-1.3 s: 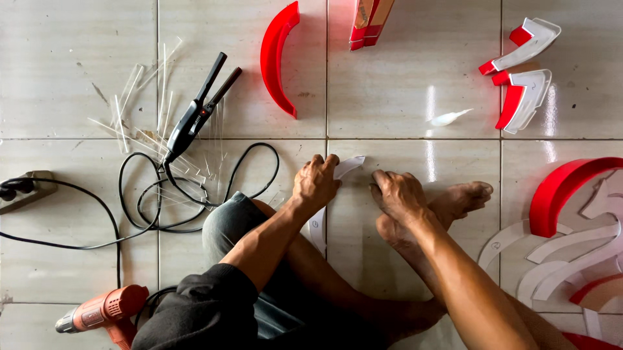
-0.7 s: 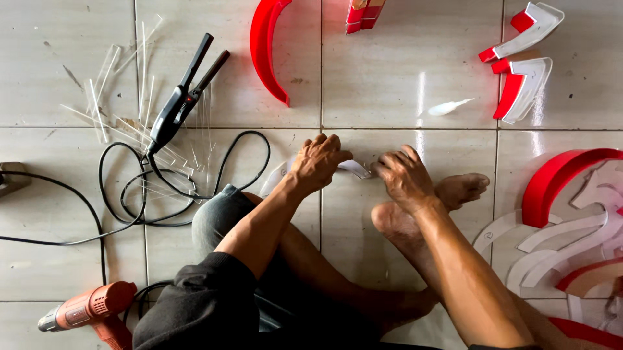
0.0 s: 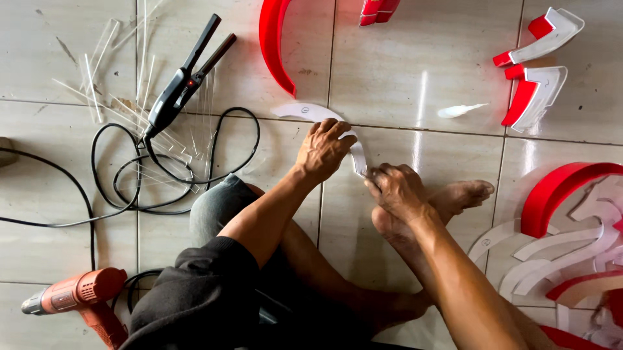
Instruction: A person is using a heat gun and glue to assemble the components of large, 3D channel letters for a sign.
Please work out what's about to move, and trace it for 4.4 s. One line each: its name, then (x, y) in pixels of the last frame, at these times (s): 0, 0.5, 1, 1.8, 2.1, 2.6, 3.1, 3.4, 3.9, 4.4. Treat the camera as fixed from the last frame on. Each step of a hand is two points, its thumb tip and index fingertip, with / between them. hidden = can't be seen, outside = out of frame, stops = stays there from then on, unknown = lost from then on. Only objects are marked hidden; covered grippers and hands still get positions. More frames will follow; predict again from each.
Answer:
white curved flat letter piece: (333, 118) (349, 104) (357, 88) stops
red curved channel letter piece: (270, 37) (272, 39) (276, 22) stops
small white glue bottle: (457, 111) (457, 111) (457, 111) (457, 111) (459, 112) (420, 128) (380, 171) (373, 174) stops
left hand: (345, 150)/(352, 143) (348, 140)/(365, 135) (334, 161)/(336, 153) (343, 154)/(337, 151) stops
right hand: (367, 179)/(373, 178) (357, 179)/(365, 174) (338, 160)/(347, 156) (441, 125)/(487, 119) (440, 110)/(461, 102) (405, 135)/(413, 127) (379, 182)/(377, 164) (371, 184)/(367, 169) stops

